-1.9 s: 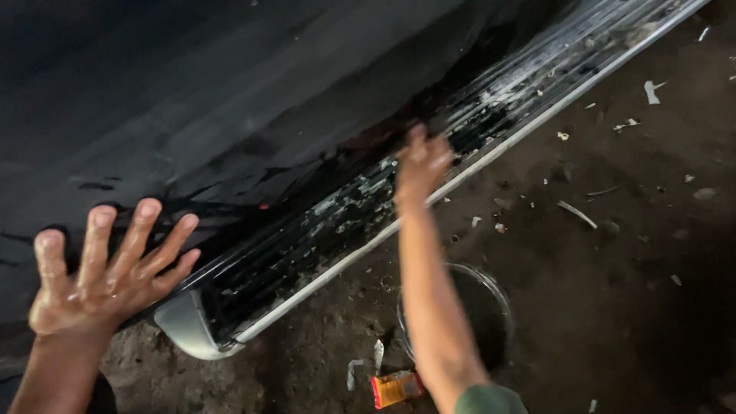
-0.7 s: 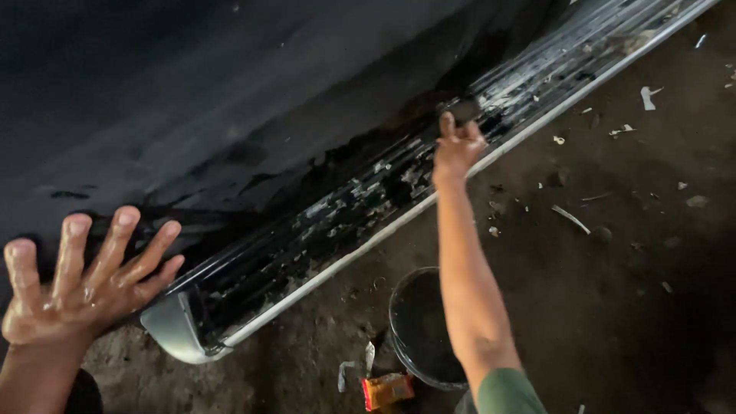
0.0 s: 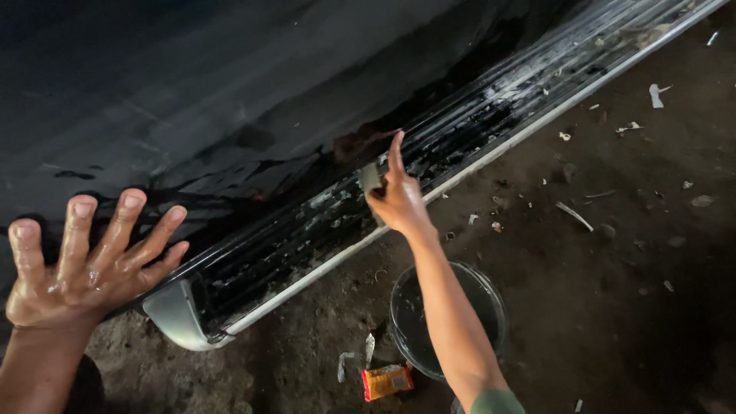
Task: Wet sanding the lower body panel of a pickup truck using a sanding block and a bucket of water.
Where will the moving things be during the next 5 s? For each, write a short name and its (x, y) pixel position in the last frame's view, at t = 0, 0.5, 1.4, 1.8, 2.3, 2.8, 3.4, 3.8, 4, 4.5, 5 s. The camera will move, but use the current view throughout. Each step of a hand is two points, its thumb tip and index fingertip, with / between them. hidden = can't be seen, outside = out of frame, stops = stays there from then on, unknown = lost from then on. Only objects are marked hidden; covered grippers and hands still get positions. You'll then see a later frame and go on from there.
small dark grey sanding block: (370, 177) hidden hidden hidden (388, 168) hidden hidden hidden hidden hidden hidden
left hand: (169, 252)/(175, 206) (175, 256)/(183, 209) (193, 245)/(206, 194) (193, 242)/(202, 192) (187, 240)/(197, 189) (187, 242)/(197, 192) (189, 240)/(201, 188) (190, 241)/(199, 188) (190, 239)/(200, 187) (184, 238)/(200, 188) (185, 235)/(197, 185)
right hand: (373, 194)/(411, 133) (398, 157)/(426, 115) (434, 150)/(452, 100) (426, 172)/(451, 101) (403, 184)/(414, 127) (400, 145)/(436, 107) (426, 145)/(450, 98) (390, 162)/(424, 112) (392, 153)/(414, 108) (385, 162)/(424, 117) (421, 158)/(449, 112)

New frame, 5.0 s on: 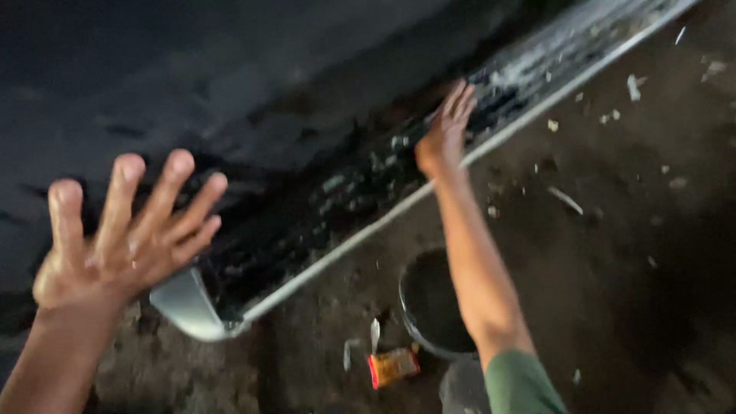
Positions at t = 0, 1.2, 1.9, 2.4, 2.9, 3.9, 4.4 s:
small dark grey sanding block: hidden hidden hidden hidden hidden (452, 260) (407, 197)
left hand: (203, 230)/(217, 177) (206, 226)/(219, 170) (209, 217)/(226, 158) (223, 223)/(236, 166) (209, 213)/(215, 171) (211, 203)/(220, 156) (216, 194)/(229, 147)
right hand: (433, 149)/(463, 102) (384, 159)/(375, 138) (359, 167)/(384, 128) (423, 136)/(453, 95) (461, 88)/(488, 62) (457, 259)/(458, 258) (440, 181)/(428, 185)

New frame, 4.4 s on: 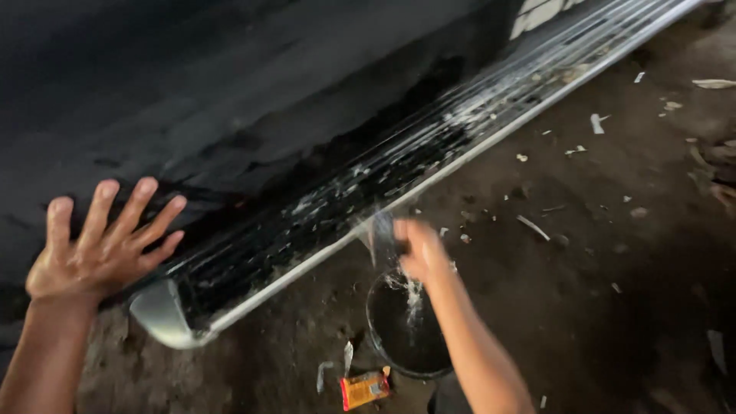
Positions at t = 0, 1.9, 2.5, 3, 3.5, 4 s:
small dark grey sanding block: (381, 236) hidden hidden (445, 337) (445, 333) (454, 342)
left hand: (166, 245)/(176, 201) (169, 322)/(158, 289) (184, 285)/(122, 300) (341, 189)/(287, 195) (227, 290)/(208, 257) (170, 345)/(134, 314)

